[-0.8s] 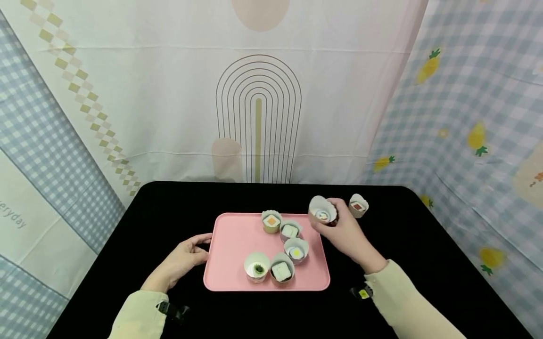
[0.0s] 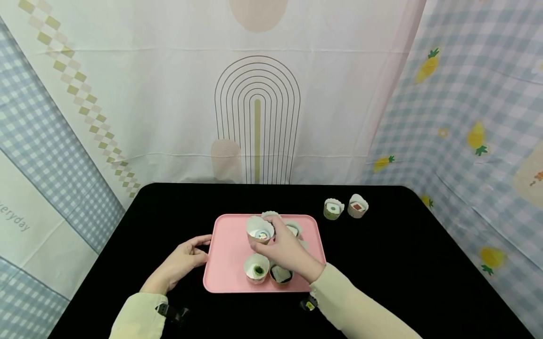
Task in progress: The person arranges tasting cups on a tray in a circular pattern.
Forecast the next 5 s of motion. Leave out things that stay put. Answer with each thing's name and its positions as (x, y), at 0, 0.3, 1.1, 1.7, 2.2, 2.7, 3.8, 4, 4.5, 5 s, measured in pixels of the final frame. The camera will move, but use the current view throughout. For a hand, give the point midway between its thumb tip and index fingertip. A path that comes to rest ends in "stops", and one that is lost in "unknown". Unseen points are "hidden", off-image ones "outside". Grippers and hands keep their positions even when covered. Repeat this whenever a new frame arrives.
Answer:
white paper cup with panda sushi: (260, 233) (249, 238) (244, 243) (242, 246) (241, 251) stops
right hand: (257, 230) (248, 237) (244, 241) (240, 241) (240, 245) (239, 248) (346, 210) (356, 211) (366, 206) (353, 209)

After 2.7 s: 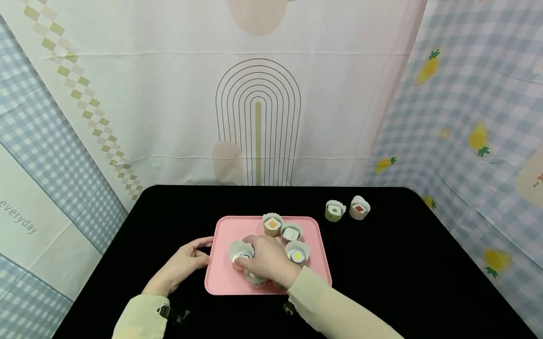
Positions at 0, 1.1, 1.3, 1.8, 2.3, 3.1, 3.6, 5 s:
paper cup with red-centered sushi: (359, 208) (359, 208) (359, 208) (360, 208) (356, 208) (359, 209) (367, 203) (261, 218)
right hand: (240, 249) (347, 211) (358, 212) (367, 208) (354, 210) (355, 213) (364, 204) (260, 221)

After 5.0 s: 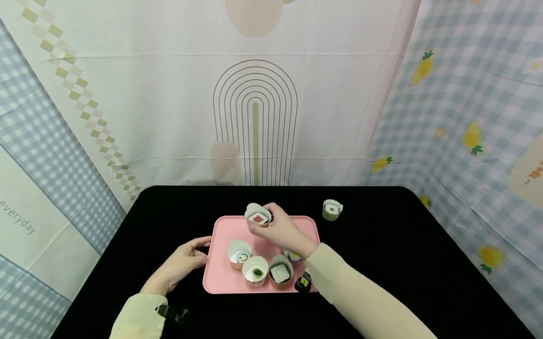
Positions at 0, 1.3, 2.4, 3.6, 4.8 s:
paper cup with red-centered sushi: (258, 217) (244, 226) (243, 232) stops
right hand: (257, 220) (244, 223) (245, 229) (303, 198) (335, 208)

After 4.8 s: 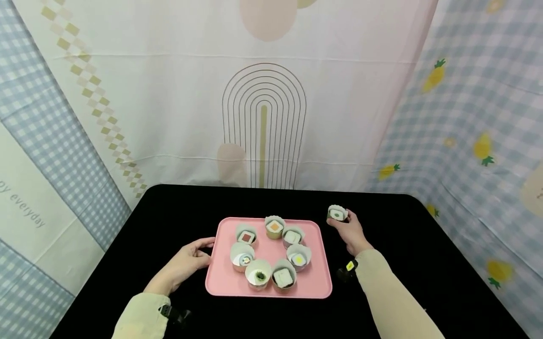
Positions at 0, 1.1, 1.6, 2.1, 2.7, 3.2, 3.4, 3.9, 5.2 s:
green paper cup with green-centered sushi: (337, 215) (336, 216) (336, 216) (338, 215) (311, 195) (261, 204) (256, 207) (254, 213) (256, 224)
right hand: (340, 213) (338, 216) (340, 213) (340, 211) (311, 192) (262, 205) (257, 208) (254, 212) (257, 219)

